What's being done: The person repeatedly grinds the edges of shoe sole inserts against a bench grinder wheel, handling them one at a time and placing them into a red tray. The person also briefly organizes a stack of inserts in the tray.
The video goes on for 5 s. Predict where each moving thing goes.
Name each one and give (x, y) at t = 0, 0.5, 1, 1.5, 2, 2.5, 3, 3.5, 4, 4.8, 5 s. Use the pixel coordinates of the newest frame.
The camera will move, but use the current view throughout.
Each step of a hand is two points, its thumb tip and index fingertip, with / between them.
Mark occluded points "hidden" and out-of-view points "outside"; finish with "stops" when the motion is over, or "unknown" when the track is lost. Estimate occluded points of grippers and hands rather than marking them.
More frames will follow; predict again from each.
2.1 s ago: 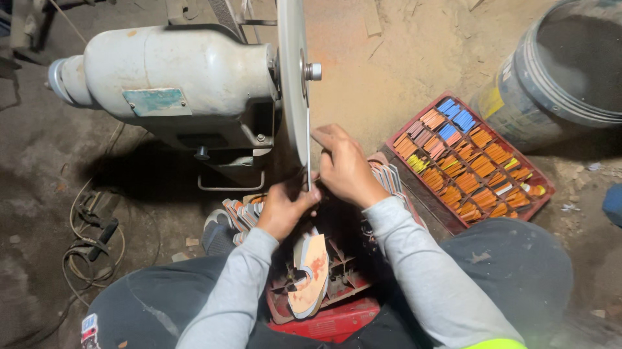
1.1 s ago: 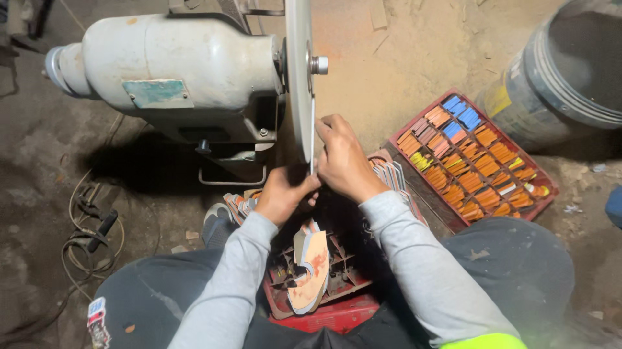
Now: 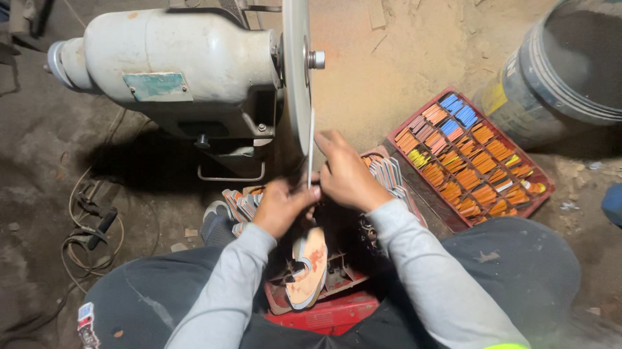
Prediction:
curved gray sole insert: (311, 150) (309, 149) (322, 199) (326, 176) (310, 131) (311, 185) (311, 142) (311, 161) (310, 140) (315, 156) (311, 142)
left hand: (318, 194)/(319, 182) (313, 192)/(315, 189) (351, 261)/(330, 237) (332, 221)/(312, 174) (327, 172)/(318, 157) (333, 226)/(316, 195) (328, 188)/(319, 170) (327, 206)/(322, 189) (329, 183)/(322, 162) (330, 203)/(323, 181) (327, 191)/(319, 170)
right hand: (329, 165)/(313, 132) (323, 163)/(310, 130) (333, 229)/(317, 179) (339, 152)/(336, 147) (332, 136)/(309, 109) (334, 181)/(315, 171) (328, 139)/(311, 119) (328, 159)/(312, 146) (329, 140)/(312, 120) (334, 152)/(318, 140) (329, 145)/(311, 127)

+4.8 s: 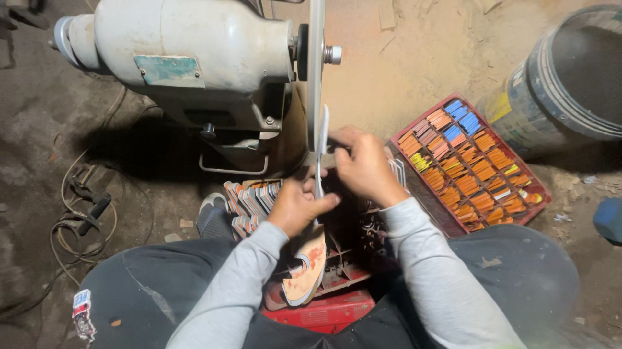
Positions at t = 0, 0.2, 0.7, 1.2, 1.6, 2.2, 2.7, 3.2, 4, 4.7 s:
curved gray sole insert: (322, 153) (319, 138) (315, 176) (335, 196) (351, 167) (319, 131) (317, 146) (314, 229) (297, 247) (307, 238)
stack of gray and peach sole inserts: (307, 265) (307, 265) (307, 265) (307, 265) (307, 265) (307, 265) (307, 265) (307, 265) (298, 271) (310, 238)
left hand: (334, 200)/(327, 178) (331, 188)/(324, 167) (314, 212)/(290, 185) (312, 222)/(322, 182) (323, 212)/(312, 182) (324, 169)/(326, 160) (323, 188)/(328, 177) (287, 251)/(290, 221) (286, 261)/(293, 235) (302, 253)/(286, 238)
right hand: (343, 149)/(326, 136) (338, 142)/(320, 123) (352, 179)/(334, 175) (370, 185)/(349, 173) (358, 176)/(368, 169) (336, 141)/(323, 112) (336, 162)/(323, 134) (351, 201)/(343, 171) (317, 263)/(313, 246) (304, 267)/(325, 249)

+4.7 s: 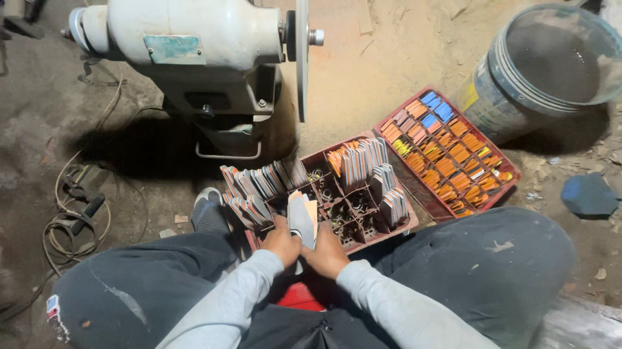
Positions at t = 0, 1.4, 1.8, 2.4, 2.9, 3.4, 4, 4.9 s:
stack of gray and peach sole inserts: (303, 225) (292, 239) (292, 239) (292, 242) (295, 233) (304, 215) (335, 176) (357, 186)
left hand: (296, 234)/(281, 222) (276, 195)/(288, 202) (278, 197)/(284, 190) (274, 191)/(289, 192) (283, 192)/(292, 193) (313, 203)/(298, 191) (354, 179)/(330, 159) (375, 200)/(346, 165)
right hand: (299, 245)/(318, 228) (299, 280)/(303, 267) (298, 289)/(298, 269) (303, 295)/(309, 278) (293, 268)/(300, 256) (315, 247)/(327, 224) (385, 180)/(391, 159) (389, 167)/(391, 152)

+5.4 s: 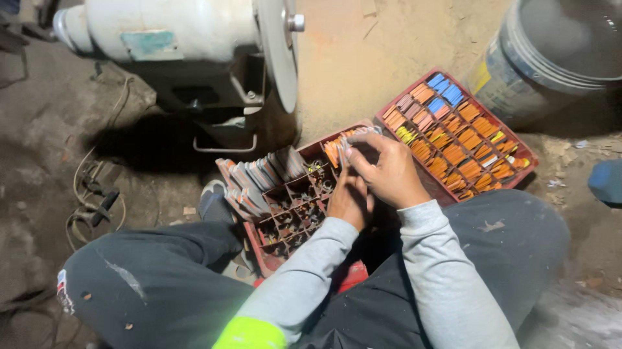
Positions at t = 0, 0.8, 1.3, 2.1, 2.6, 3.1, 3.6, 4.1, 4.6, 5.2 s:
stack of gray and peach sole inserts: (346, 170) (354, 178) (359, 183) stops
stack of gray and orange sole inserts: (247, 202) (244, 202) (233, 204) (229, 221) (257, 221) (270, 219) (293, 206) (297, 211) (297, 207) (292, 211)
curved gray sole insert: hidden hidden hidden hidden hidden hidden (296, 202) (298, 209) (298, 204) (297, 183)
left hand: (372, 192)/(366, 170) (263, 198)/(234, 203) (249, 201)/(217, 205) (222, 207)/(226, 202) (235, 187)/(250, 185) (260, 180)/(269, 175) (275, 173)/(271, 171) (279, 198)/(284, 185) (280, 194)/(282, 180) (277, 190)/(277, 177)
right hand: (352, 153)/(354, 144) (324, 160)/(326, 151) (303, 178)/(308, 170) (246, 260)/(249, 216) (262, 266)/(267, 259) (270, 264)/(276, 248) (294, 242)/(309, 227) (305, 245)/(312, 224) (302, 235)/(316, 211) (309, 216)/(315, 190)

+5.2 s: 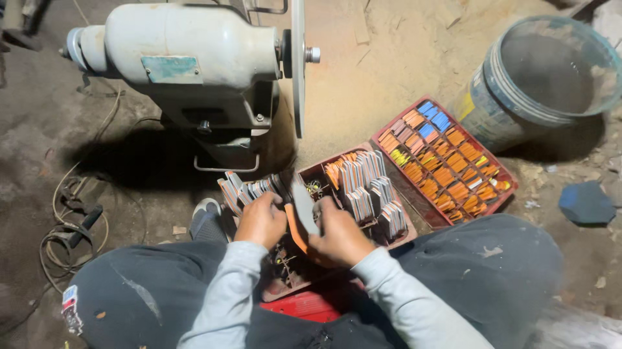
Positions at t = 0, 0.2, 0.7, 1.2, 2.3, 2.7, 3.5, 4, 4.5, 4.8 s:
stack of gray and orange sole inserts: (297, 233) (313, 241) stops
curved gray sole insert: (303, 205) (323, 172) (305, 127) (304, 132) (305, 137) (313, 166) (308, 213) (292, 189) (340, 173) (322, 154)
left hand: (282, 210)/(281, 198) (321, 218)/(303, 181) (312, 166)/(313, 156) (311, 169)/(314, 163) (313, 181)/(315, 165) (322, 208)/(307, 186) (312, 227)/(290, 237) (289, 202)/(276, 211) (312, 178)/(297, 166) (329, 192)/(313, 170)
right hand: (315, 237)/(321, 212) (323, 195)/(325, 166) (319, 144)/(310, 115) (316, 145)/(306, 120) (320, 139)/(308, 115) (324, 167)/(323, 158) (314, 213)/(324, 208) (298, 189)/(305, 190) (338, 172)/(340, 163) (331, 149)/(333, 145)

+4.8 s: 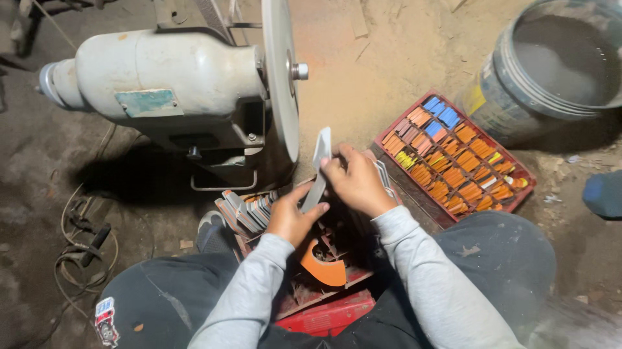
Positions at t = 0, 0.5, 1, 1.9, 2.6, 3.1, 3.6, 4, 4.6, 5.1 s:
curved gray sole insert: (320, 170) (298, 143) (307, 182) (299, 182) (298, 152) (306, 182) (298, 148) (301, 200) (313, 165) (300, 169)
left hand: (329, 209)/(312, 185) (306, 180)/(306, 180) (311, 223)/(297, 198) (305, 227)/(301, 206) (308, 194)/(307, 188) (307, 225)/(296, 198) (306, 194)/(305, 189) (303, 246)/(285, 226) (322, 210)/(320, 186) (311, 220)/(311, 203)
right hand: (327, 166)/(331, 160) (310, 157)/(297, 124) (328, 186)/(308, 175) (314, 196)/(292, 173) (308, 166)/(298, 131) (324, 191)/(307, 180) (311, 167)/(296, 133) (314, 228)/(305, 203) (318, 183)/(314, 162) (317, 189)/(302, 164)

